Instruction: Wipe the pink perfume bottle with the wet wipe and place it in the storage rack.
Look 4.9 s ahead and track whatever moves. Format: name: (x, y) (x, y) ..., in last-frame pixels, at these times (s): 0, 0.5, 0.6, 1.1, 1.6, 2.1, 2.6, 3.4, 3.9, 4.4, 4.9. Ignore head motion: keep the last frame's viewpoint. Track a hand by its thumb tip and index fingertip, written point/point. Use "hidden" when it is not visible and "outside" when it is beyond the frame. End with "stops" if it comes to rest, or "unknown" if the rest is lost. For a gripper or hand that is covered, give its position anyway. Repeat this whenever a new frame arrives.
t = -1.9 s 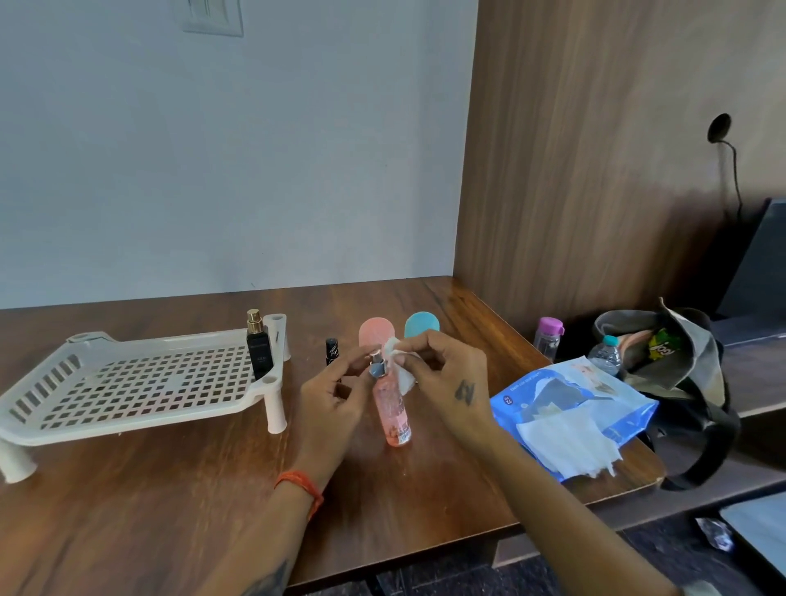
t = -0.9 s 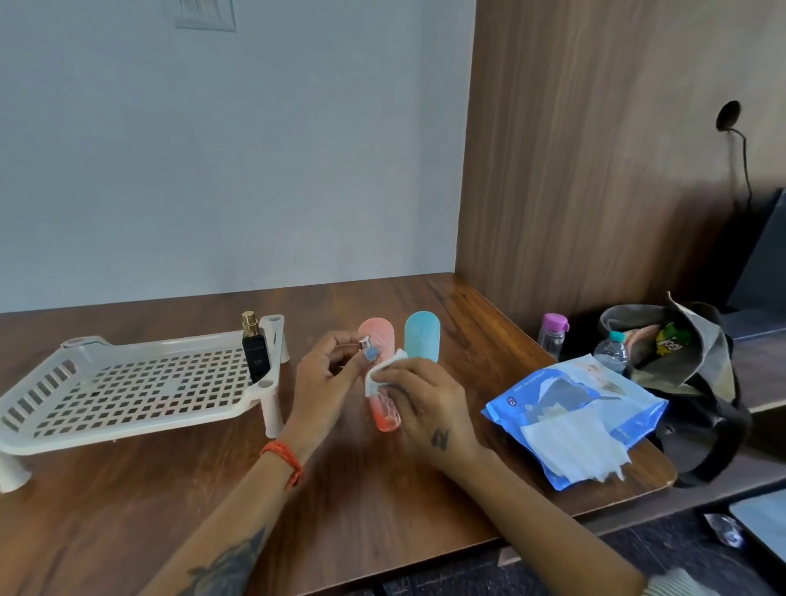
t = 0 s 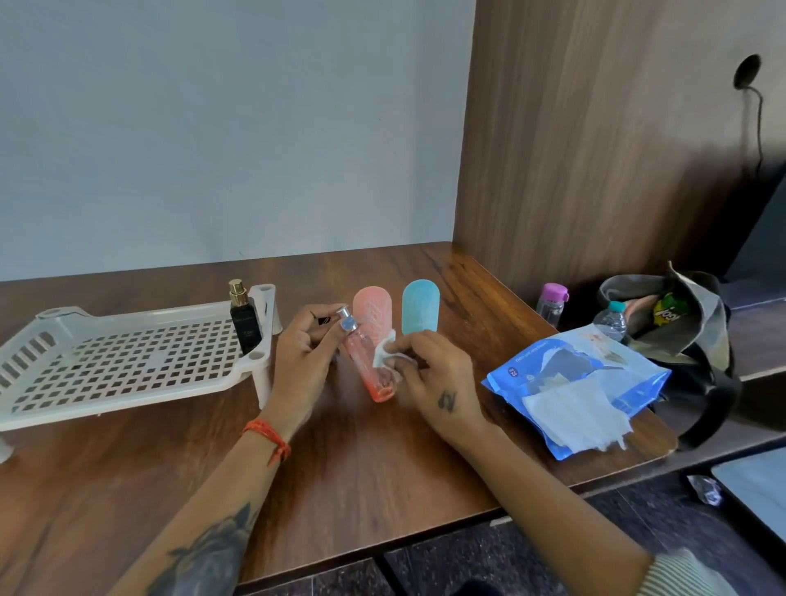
pink perfume bottle: (366, 359) (365, 356) (366, 355) (368, 357) (371, 361) (380, 367) (383, 374) (383, 370) stops
white wet wipe: (384, 353) (380, 382) (386, 382) (388, 397) (384, 368) (389, 353) (379, 339) (386, 340) (394, 341) (390, 343) (393, 363)
left hand: (347, 320)/(344, 308) (347, 323)/(345, 311) (347, 323)/(345, 311) (348, 322)/(347, 308) (356, 322)/(360, 305) (369, 324)/(372, 309) (371, 323)/(378, 307) stops
right hand: (396, 356)/(391, 348) (385, 389)/(380, 379) (390, 384)/(388, 376) (394, 402)/(385, 397) (392, 376)/(388, 368) (399, 354)/(394, 340) (389, 360)/(379, 335) (394, 350)/(390, 325) (401, 346)/(397, 327) (389, 357)/(394, 338) (397, 359)/(397, 350)

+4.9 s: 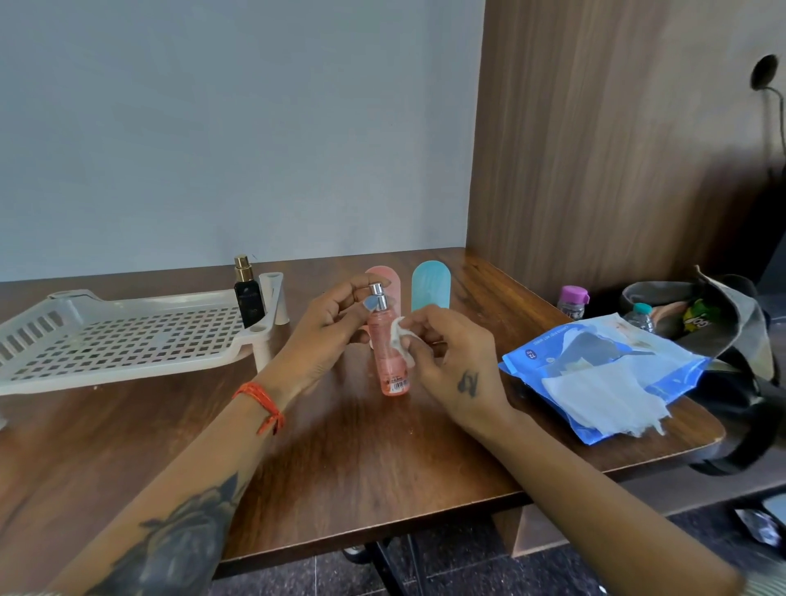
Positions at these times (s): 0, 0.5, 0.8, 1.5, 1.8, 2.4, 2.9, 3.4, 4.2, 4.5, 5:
white wet wipe: (400, 339) (394, 369) (403, 370) (387, 352) (394, 317) (406, 314) (399, 319) (397, 363) (396, 326) (393, 320) (394, 318)
right hand: (405, 335)/(405, 325) (400, 359)/(401, 351) (409, 367)/(412, 365) (395, 355)/(392, 346) (406, 329)/(397, 314) (419, 318)/(408, 306) (413, 329)/(400, 311) (410, 366)/(392, 363) (406, 336)/(400, 327) (406, 334)/(396, 319) (395, 345)/(389, 328)

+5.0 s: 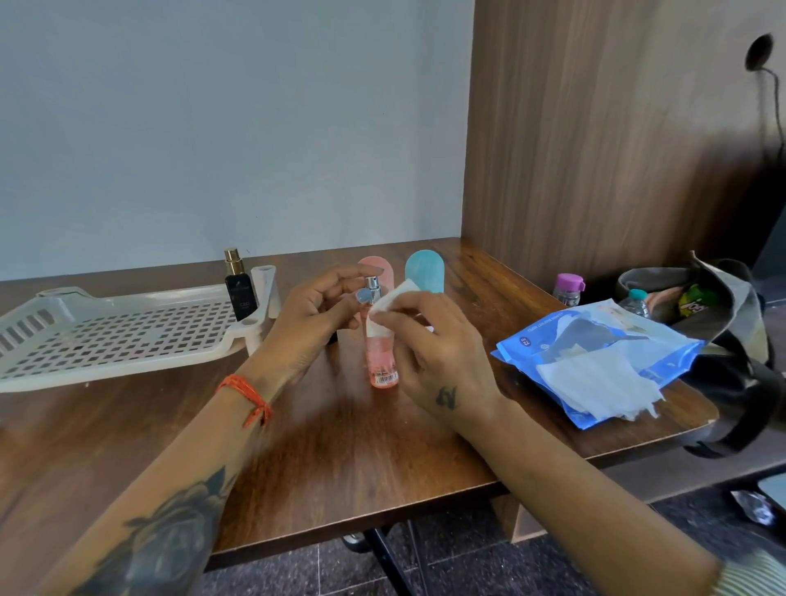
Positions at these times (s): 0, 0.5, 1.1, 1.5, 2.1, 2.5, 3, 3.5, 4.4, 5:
pink perfume bottle: (379, 343) (378, 335) (384, 338) (380, 327) (376, 325) (380, 338) (382, 334) (386, 334) (382, 331) (379, 330)
white wet wipe: (387, 308) (384, 385) (396, 303) (389, 358) (391, 375) (382, 301) (367, 273) (381, 306) (397, 240) (448, 362)
left hand: (370, 292)/(381, 270) (387, 323)/(382, 270) (388, 333)/(384, 269) (383, 328)/(379, 271) (388, 337)/(378, 275) stops
right hand: (389, 335)/(382, 319) (393, 390)/(385, 387) (408, 315)/(401, 300) (398, 360)/(389, 357) (400, 370)/(397, 371) (388, 342)/(383, 312) (397, 296)/(367, 292) (367, 292)/(387, 280) (409, 216)/(410, 215) (406, 277)/(400, 269)

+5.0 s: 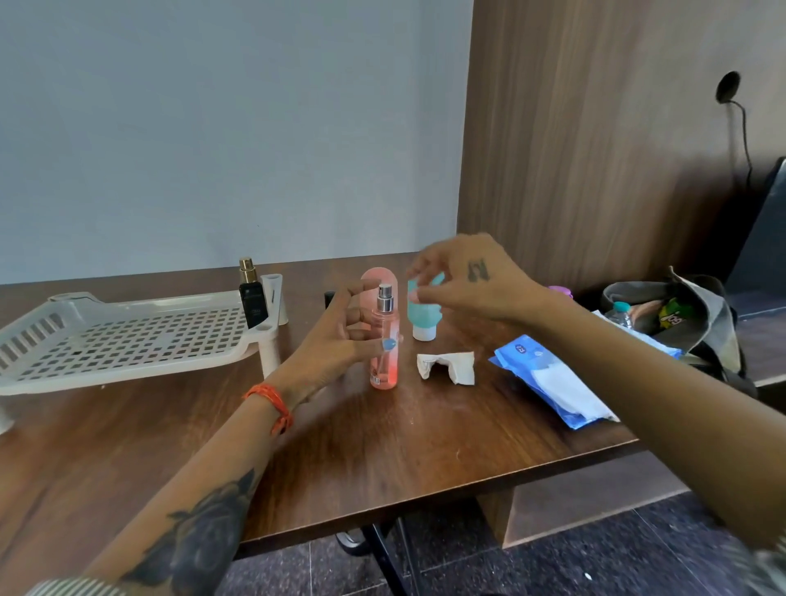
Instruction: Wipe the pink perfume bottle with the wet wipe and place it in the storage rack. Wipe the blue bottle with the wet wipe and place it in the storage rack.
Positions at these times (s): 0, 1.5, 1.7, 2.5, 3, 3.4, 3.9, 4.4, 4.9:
pink perfume bottle: (384, 337) (210, 291) (212, 301) (210, 300) stops
white wet wipe: (447, 365) (447, 365) (447, 365) (447, 365) (447, 365) (447, 365) (428, 293) (427, 281) (410, 302)
blue squeeze bottle with white cap: (425, 310) (425, 310) (425, 310) (425, 310) (425, 310) (425, 310) (425, 310) (424, 304) (404, 341)
left hand: (392, 348)/(384, 287) (158, 248)/(177, 244) (164, 249)/(183, 249) (163, 243)/(174, 237) (303, 224)/(293, 191) (422, 326)/(411, 283) (404, 335)/(407, 304) (408, 333)/(404, 294) (415, 384)/(405, 296)
right hand: (412, 288)/(406, 280) (186, 241)/(191, 240) (187, 250)/(192, 249) (173, 244)/(187, 229) (295, 220)/(307, 187) (420, 328)/(425, 300) (437, 286)/(438, 299) (430, 270)/(427, 272) (406, 298)/(408, 299)

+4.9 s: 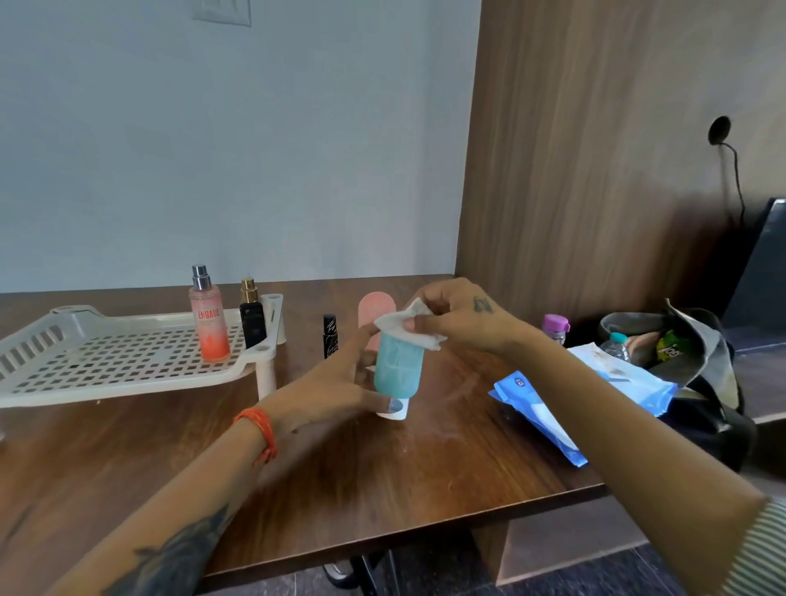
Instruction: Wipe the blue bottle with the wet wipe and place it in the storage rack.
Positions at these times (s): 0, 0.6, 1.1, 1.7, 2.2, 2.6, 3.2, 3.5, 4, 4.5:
white wet wipe: (408, 326) (375, 344) (391, 321) (383, 323) (379, 335) (395, 328) (376, 346) (371, 357) (369, 366) (384, 357)
blue squeeze bottle with white cap: (398, 367) (382, 371) (386, 363) (385, 364) (382, 366) (383, 364) (383, 367) (384, 364) (385, 358) (385, 364)
left hand: (409, 410)/(402, 320) (395, 408)/(394, 336) (394, 409)/(389, 328) stops
right hand: (403, 322)/(405, 324) (392, 352)/(379, 338) (403, 324)/(399, 316) (396, 329)/(392, 315) (393, 343)/(389, 332) (401, 339)/(400, 330) (390, 354)/(384, 346) (380, 363)/(381, 355) (382, 366)/(375, 353) (396, 353)/(391, 341)

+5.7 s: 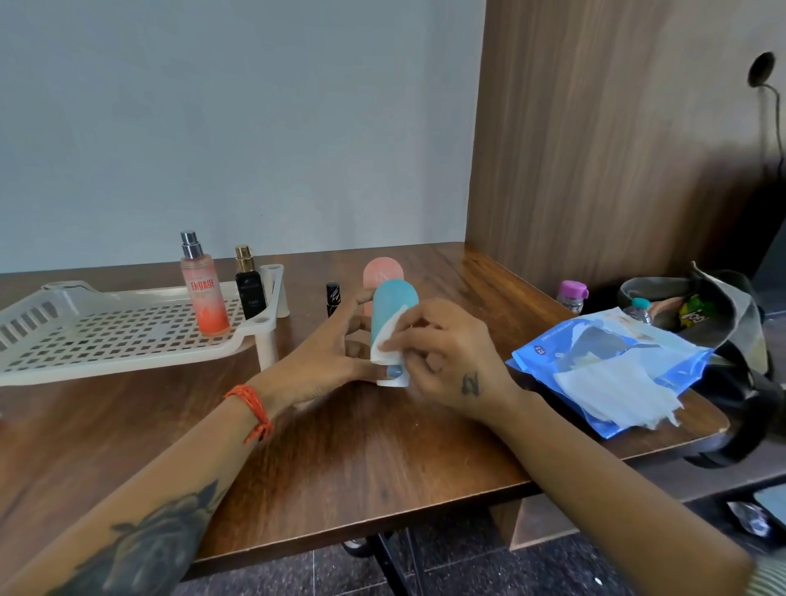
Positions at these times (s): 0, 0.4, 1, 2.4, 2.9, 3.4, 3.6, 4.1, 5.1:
white wet wipe: (387, 339) (400, 351) (415, 300) (396, 291) (410, 330) (423, 317) (415, 320) (405, 323) (393, 315)
left hand: (402, 375)/(396, 294) (401, 374)/(393, 291) (405, 374)/(392, 291) (407, 384)/(399, 295) (404, 375)/(397, 289) (400, 363)/(396, 283) (400, 369)/(401, 290) (411, 371)/(394, 286) (396, 372)/(389, 277)
right hand: (399, 344)/(390, 338) (409, 344)/(406, 344) (425, 305)/(420, 298) (401, 327)/(391, 294) (422, 329)/(417, 323) (421, 314)/(426, 311) (416, 319)/(419, 314) (407, 320)/(408, 307) (405, 319)/(397, 305)

